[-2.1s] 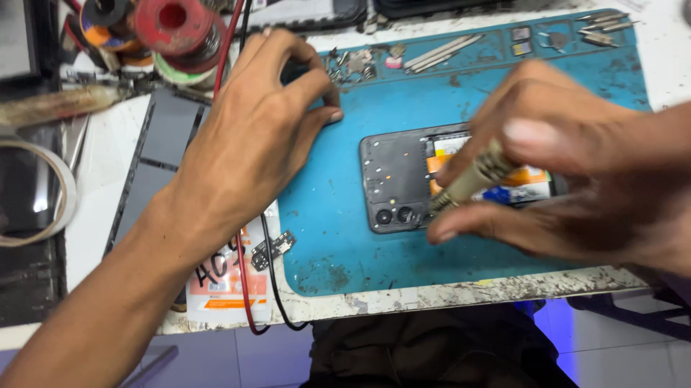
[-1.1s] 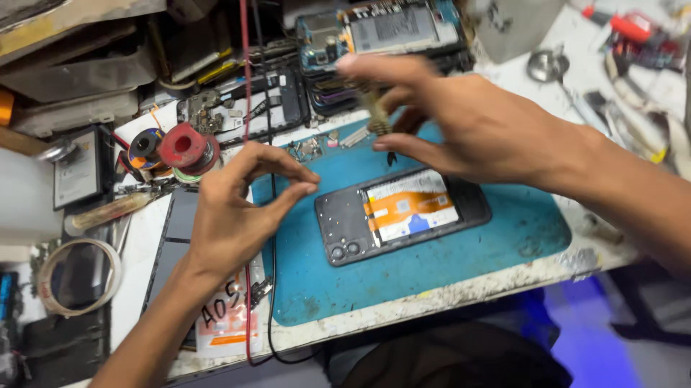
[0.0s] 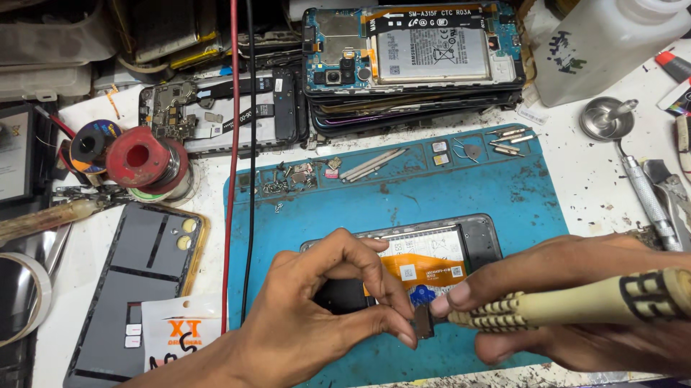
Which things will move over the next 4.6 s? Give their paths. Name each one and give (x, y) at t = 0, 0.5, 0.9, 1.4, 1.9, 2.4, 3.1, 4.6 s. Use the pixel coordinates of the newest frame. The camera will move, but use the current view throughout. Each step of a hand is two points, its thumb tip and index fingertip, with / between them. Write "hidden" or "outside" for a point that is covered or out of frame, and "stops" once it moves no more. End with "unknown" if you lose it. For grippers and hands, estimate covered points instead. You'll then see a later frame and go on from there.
cream-handled precision screwdriver: (561, 305) (558, 308) (571, 188) (651, 119) (571, 220) (567, 242) (603, 234) (551, 216)
opened black phone with orange flex cable: (402, 267) (402, 267) (408, 273) (374, 252) (382, 264) (380, 270) (382, 266) (381, 259)
left hand: (396, 319)/(367, 292) (400, 302)/(372, 273) (412, 337)/(401, 224) (378, 303)/(375, 208) (382, 329)/(409, 273) (384, 344)/(400, 286) (392, 337)/(410, 277) outside/(443, 266)
right hand: (486, 347)/(465, 299) (513, 313)/(469, 276) (503, 237)/(499, 199) (567, 188)/(568, 148) (628, 204)/(515, 219) (616, 217)/(523, 240) (534, 269)/(522, 229) (528, 238)/(515, 215)

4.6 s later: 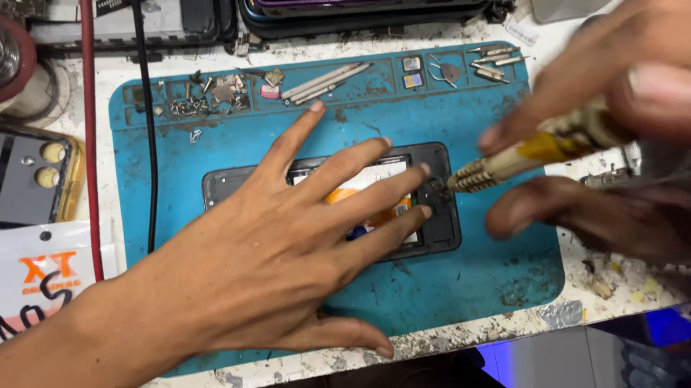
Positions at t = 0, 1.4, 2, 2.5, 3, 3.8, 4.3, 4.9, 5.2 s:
cream-handled precision screwdriver: (529, 154) (535, 152) (513, 143) (494, 134) (503, 40) (501, 35) (573, 38) (552, 211) (537, 234)
left hand: (391, 358)/(404, 213) (393, 378)/(404, 211) (383, 363)/(410, 197) (192, 145)/(171, 120) (176, 162)/(170, 133) (180, 151)/(163, 137) (300, 194)/(311, 179) (365, 266)/(371, 214) (364, 270)/(362, 213)
right hand: (498, 181)/(491, 153) (504, 191)/(509, 154) (495, 171)/(512, 110) (453, 181)/(492, 69) (481, 116)/outside (479, 112)/outside (498, 128)/outside (479, 247)/(473, 201) (455, 264)/(450, 227)

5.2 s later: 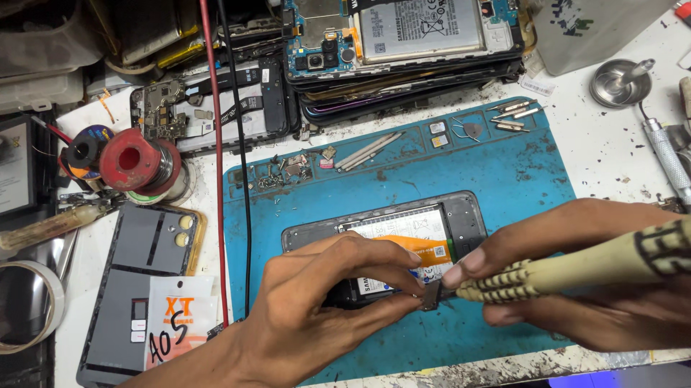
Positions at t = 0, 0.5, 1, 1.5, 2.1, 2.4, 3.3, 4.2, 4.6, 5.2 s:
cream-handled precision screwdriver: (578, 269) (562, 307) (575, 254) (545, 153) (543, 169) (521, 182) (504, 148) (486, 164) (489, 151) (509, 133)
left hand: (414, 306)/(405, 256) (405, 289)/(399, 243) (421, 305)/(401, 228) outside/(431, 264) unknown
right hand: (500, 300)/(489, 265) (506, 332)/(460, 277) (500, 264)/(478, 235) (506, 203)/(490, 168) (501, 222)/(497, 189) (504, 228)/(492, 174) (506, 182)/(557, 87) (474, 199)/(503, 108) (504, 175)/(532, 115) (507, 171)/(548, 47)

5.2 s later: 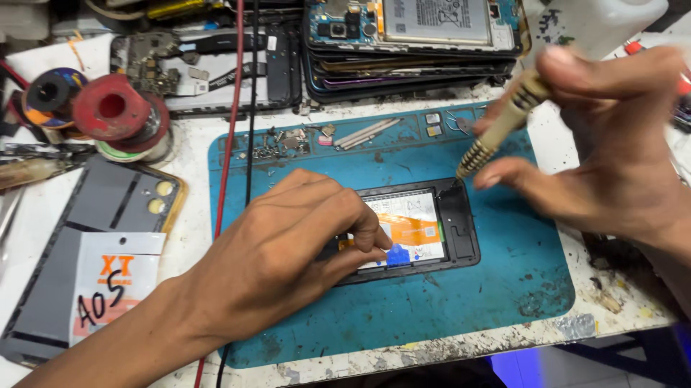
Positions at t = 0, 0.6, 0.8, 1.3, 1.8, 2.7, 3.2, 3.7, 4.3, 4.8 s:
cream-handled precision screwdriver: (499, 129) (513, 245) (514, 243) (498, 256) (563, 228) (582, 278) (576, 274) (551, 239) (525, 259) (539, 290)
left hand: (376, 262)/(358, 239) (388, 291)/(354, 266) (386, 289)/(356, 265) (377, 255)/(347, 240) (394, 362)/(406, 257) outside/(419, 268) (369, 250)/(365, 213) (252, 197)/(257, 174) (246, 196)/(241, 182) (234, 204)/(228, 189)
right hand: (489, 167)/(547, 53) (483, 275)/(451, 245) (483, 270)/(445, 234) (584, 237)/(453, 238) (527, 256)/(517, 222) (541, 301)/(512, 256) (526, 301)/(515, 248) (508, 291)/(516, 241) (516, 300)/(549, 265) (515, 307)/(509, 283)

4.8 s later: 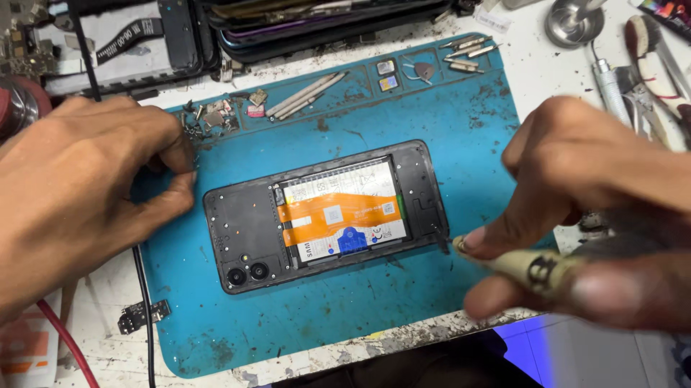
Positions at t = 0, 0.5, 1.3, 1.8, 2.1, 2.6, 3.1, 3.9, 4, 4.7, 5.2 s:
cream-handled precision screwdriver: (513, 265) (494, 234) (498, 232) (520, 266) (515, 241) (525, 281) (518, 272) (569, 172) (555, 218) (522, 243) (495, 191)
left hand: (182, 191)/(171, 175) (177, 175)/(180, 153) (291, 278)/(309, 243) (298, 284)/(320, 251) (299, 285)/(323, 249) (306, 285)/(315, 258) (311, 286)/(317, 254) (332, 274)/(275, 270) (333, 274)/(271, 260) (326, 261)/(264, 256) (335, 276)/(288, 231)
right hand: (488, 284)/(475, 261) (489, 242)/(462, 221) (513, 261)/(482, 230) (497, 281)/(467, 245) (506, 264)/(478, 226) (472, 288)/(451, 240) (489, 288)/(475, 241) (479, 231)/(462, 182) (477, 257)/(450, 208) (470, 276)/(419, 238) (453, 251)/(418, 199)

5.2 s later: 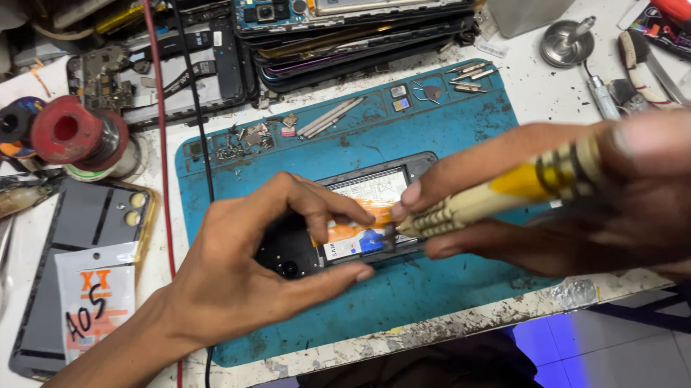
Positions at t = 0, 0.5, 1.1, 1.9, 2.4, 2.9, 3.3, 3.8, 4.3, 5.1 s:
cream-handled precision screwdriver: (499, 195) (546, 214) (556, 239) (483, 227) (519, 213) (486, 217) (483, 221) (486, 218) (496, 198) (451, 77)
left hand: (358, 276)/(316, 234) (380, 353)/(391, 260) (379, 353)/(393, 259) (382, 347)/(382, 262) (232, 189)/(227, 166) (231, 192)/(219, 180) (229, 193)/(215, 179) (243, 189)/(226, 172) (228, 184)/(216, 173) (221, 191)/(205, 178)
right hand: (465, 252)/(430, 204) (500, 244)/(476, 219) (506, 265)/(483, 225) (485, 271)/(475, 234) (496, 219)/(465, 202) (465, 244)/(444, 192) (460, 270)/(434, 211) (467, 250)/(464, 217) (472, 233)/(478, 156) (464, 159)/(469, 22)

